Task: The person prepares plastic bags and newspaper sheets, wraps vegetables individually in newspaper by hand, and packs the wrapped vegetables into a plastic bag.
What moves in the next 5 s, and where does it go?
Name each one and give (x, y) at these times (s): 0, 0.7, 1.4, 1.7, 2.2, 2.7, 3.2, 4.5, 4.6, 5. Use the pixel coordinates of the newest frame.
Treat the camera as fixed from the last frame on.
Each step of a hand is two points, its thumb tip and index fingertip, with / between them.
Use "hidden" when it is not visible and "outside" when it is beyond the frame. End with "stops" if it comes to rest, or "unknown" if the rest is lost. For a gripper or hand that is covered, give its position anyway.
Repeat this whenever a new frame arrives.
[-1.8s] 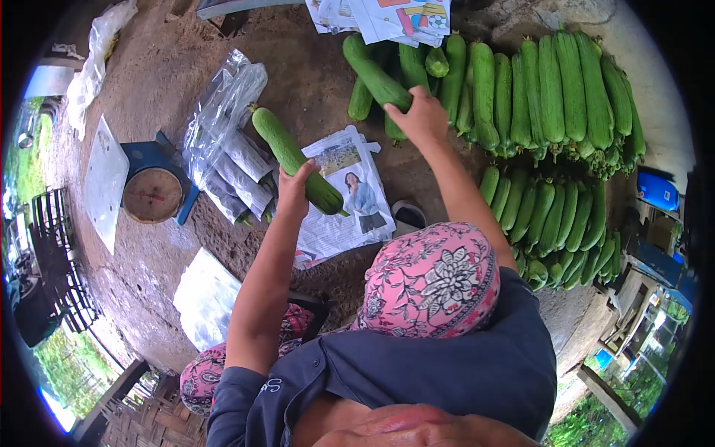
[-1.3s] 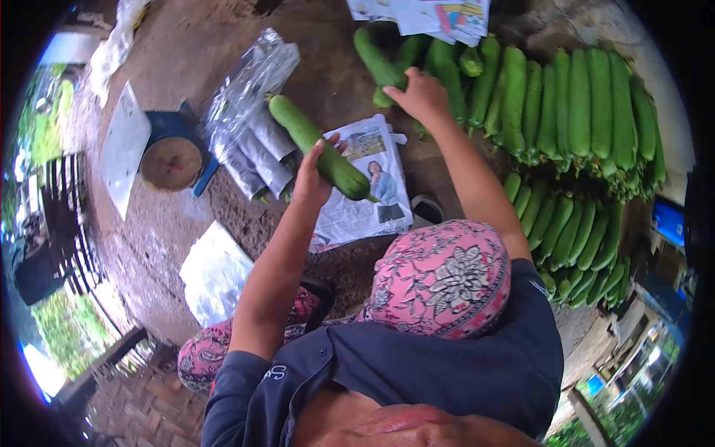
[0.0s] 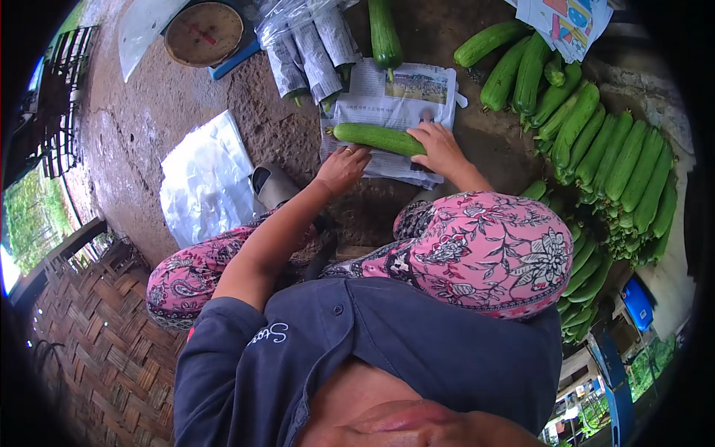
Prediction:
slender light green gourd: (380, 139) (394, 138) (394, 138) (383, 136) (390, 134) (389, 132) (399, 124) (395, 127) (396, 116) (405, 52)
long green gourd: (383, 28) (411, 39) (568, 100) stops
newspaper sheet with landscape photo: (393, 117) (393, 117) (393, 117) (393, 117) (393, 115) (392, 113) (399, 110) (397, 122) (398, 111) (404, 51)
left hand: (363, 174)/(368, 157) (361, 172)/(362, 168) (356, 165)/(355, 165) (357, 162)/(358, 162) (359, 159)/(358, 157) (368, 154)/(365, 148) (370, 117)/(371, 114) (391, 98)/(394, 96) (396, 84)/(397, 82) (380, 7)/(388, 11)
right hand: (417, 155)/(410, 129) (428, 69)/(419, 60) (560, 125)/(581, 122) (417, 153)/(416, 129) (409, 165)/(408, 160) (411, 152)/(415, 148) (390, 154)/(386, 143) (419, 104)/(417, 95) (418, 98)/(410, 96) (398, 48)/(393, 28)

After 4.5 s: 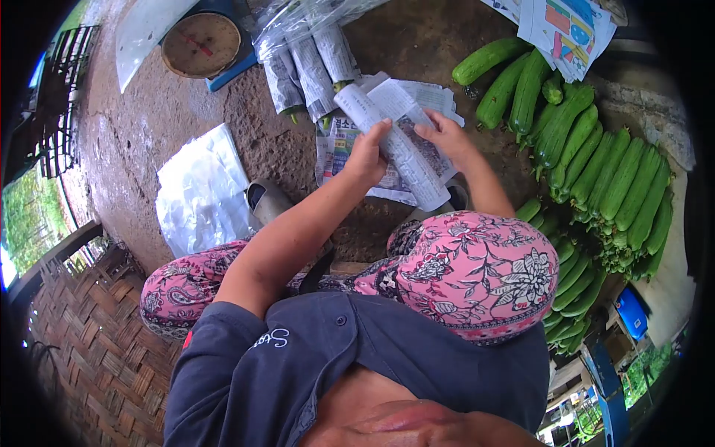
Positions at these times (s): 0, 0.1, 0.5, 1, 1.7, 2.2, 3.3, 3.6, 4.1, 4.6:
slender light green gourd: (391, 146) (392, 135) (403, 71) (405, 71) (361, 39) (353, 42) hidden hidden hidden hidden
dark green gourd: (527, 92) (527, 92) (527, 92) (527, 92) (527, 92) (527, 92) (530, 77) (482, 111) (384, 142) (393, 151)
newspaper sheet with landscape photo: (393, 142) (394, 132) (402, 70) (403, 68) (360, 35) stops
newspaper sheet with colorful advert: (349, 159) (349, 159) (349, 159) (349, 159) (349, 159) (349, 159) (349, 159) (349, 159) (349, 159) (402, 151)
clear plastic bag: (307, 20) (307, 20) (307, 20) outside outside outside (302, 17) stops
left hand: (387, 120)/(391, 117) (393, 106)/(394, 103) (379, 25)/(387, 29) (327, 17)/outside (311, 1)/outside (299, 8)/outside (371, 197)/(391, 162) (377, 192)/(396, 165) (370, 194)/(375, 181) (375, 164)/(373, 160)
right hand: (416, 127)/(413, 116) (415, 121)/(407, 118) (396, 71)/(392, 48) (405, 59)/(389, 49) (352, 19)/(355, 17) (346, 22)/(353, 16) (514, 103)/(539, 100) (485, 153)/(506, 131) (421, 161)/(413, 144) (421, 175)/(418, 169)

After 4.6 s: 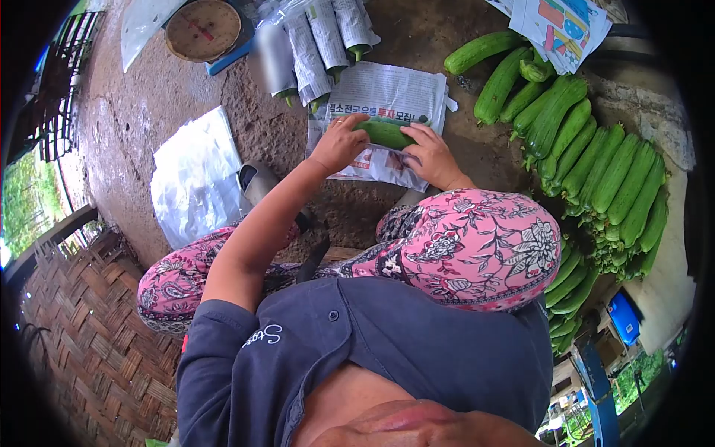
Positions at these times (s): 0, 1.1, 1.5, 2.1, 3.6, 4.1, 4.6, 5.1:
dark green gourd: (383, 134) (386, 126) (378, 127) (378, 118) (300, 54) hidden hidden hidden
newspaper sheet with colorful advert: (382, 118) (388, 109) (385, 113) (380, 115) (304, 55) (287, 63) (282, 58) (282, 58)
clear plastic bag: (296, 9) (296, 9) (296, 9) (296, 9) outside outside outside outside
left hand: (364, 147)/(363, 142) (364, 121)/(359, 117) (365, 128)/(376, 125) (365, 94)/(370, 93) (255, 17)/(254, 17) (265, 46)/(261, 40) (323, 76)/(322, 53) (354, 183)/(381, 160)
right hand: (409, 158)/(407, 152) (382, 141)/(375, 124) (382, 136)/(382, 113) (401, 103)/(417, 79) (302, 73)/(308, 68) (273, 61)/(298, 46) (467, 36)/(470, 44) (505, 111)/(514, 105)

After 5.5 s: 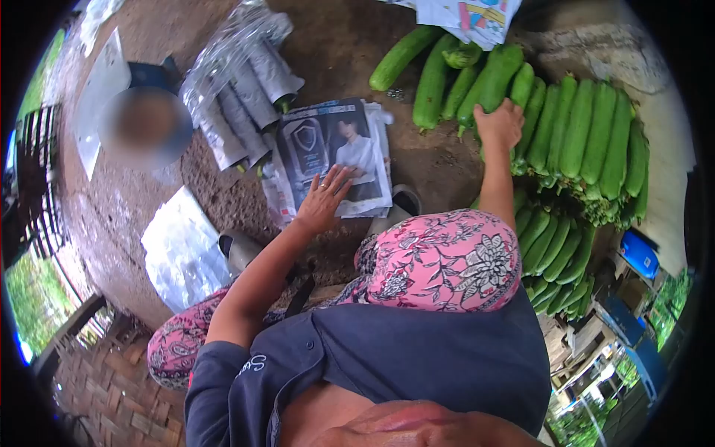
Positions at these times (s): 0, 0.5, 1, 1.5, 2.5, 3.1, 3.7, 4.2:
long green gourd: (497, 85) (404, 139) (328, 187) (335, 174) (327, 185) (299, 157) (270, 108) (229, 105)
newspaper sheet with dark shield advert: (332, 156) (332, 156) (332, 156) (329, 158) (328, 178) (306, 155) (289, 102) (241, 101)
left hand: (340, 217)/(350, 181) (325, 219)/(334, 188) (321, 215)/(321, 211) (313, 179)/(312, 173) (313, 167)/(319, 158) (295, 129)/(295, 122) (208, 95)/(186, 79) (201, 94)/(194, 83)
right hand: (480, 106)/(508, 101) (397, 176)/(400, 140) (352, 194)/(334, 179) (343, 208)/(330, 200) (323, 186)/(316, 171) (320, 162)/(322, 136) (287, 114)/(290, 84) (225, 112)/(245, 85)

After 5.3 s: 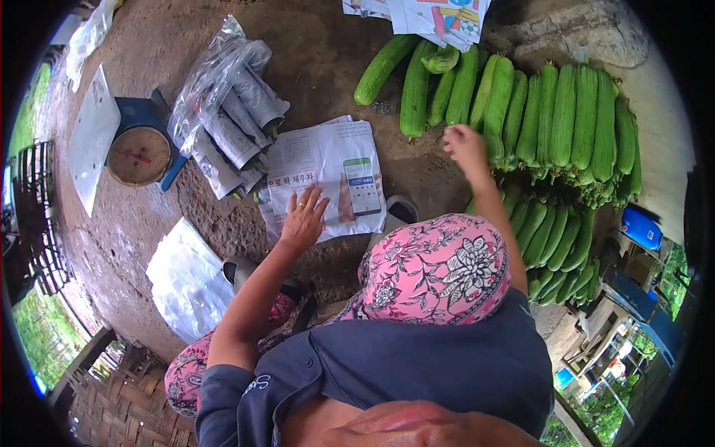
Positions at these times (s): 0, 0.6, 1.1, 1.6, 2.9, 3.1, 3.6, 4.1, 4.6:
thick green gourd: (416, 89) (416, 89) (413, 93) (434, 107) (306, 197) (303, 202) (303, 203) (300, 202) (303, 197)
left hand: (321, 221)/(325, 199) (327, 240)/(329, 200) (330, 239)/(330, 205) (323, 235)/(334, 211) (329, 233)/(331, 222) (323, 238)/(325, 228) (317, 217)/(316, 214) (313, 209)/(310, 205) (314, 209)/(309, 205)
right hand: (446, 131)/(447, 129) (403, 130)/(430, 109) (403, 130)/(431, 116) (454, 136)/(479, 118) (359, 197)/(349, 170) (355, 198)/(343, 175) (356, 210)/(352, 204) (352, 199)/(352, 194) (350, 195)/(351, 191)

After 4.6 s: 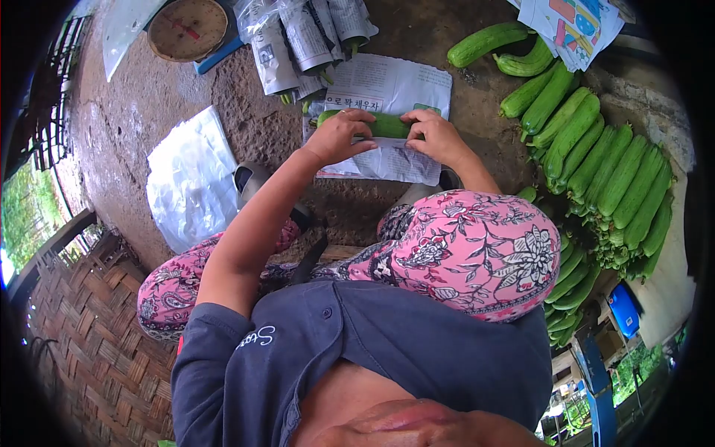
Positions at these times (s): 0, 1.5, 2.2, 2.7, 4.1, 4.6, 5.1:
thick green gourd: (378, 124) (376, 126) (385, 116) (389, 106) (376, 21) outside outside
newspaper sheet with phone advert: (382, 114) (387, 111) (382, 113) (387, 107) (376, 25) (374, 1) outside
clear plastic bag: (279, 13) (279, 13) (279, 13) (279, 13) outside outside outside
left hand: (370, 142)/(365, 136) (371, 131)/(374, 128) (381, 91)/(377, 84) (383, 68)/(387, 65) outside (347, 16)/outside (354, 12)/outside
right hand: (411, 144)/(414, 141) (377, 138)/(386, 115) (406, 113)/(409, 106) (410, 132)/(396, 111) (380, 37)/(387, 20) (369, 7)/outside (373, 2)/outside

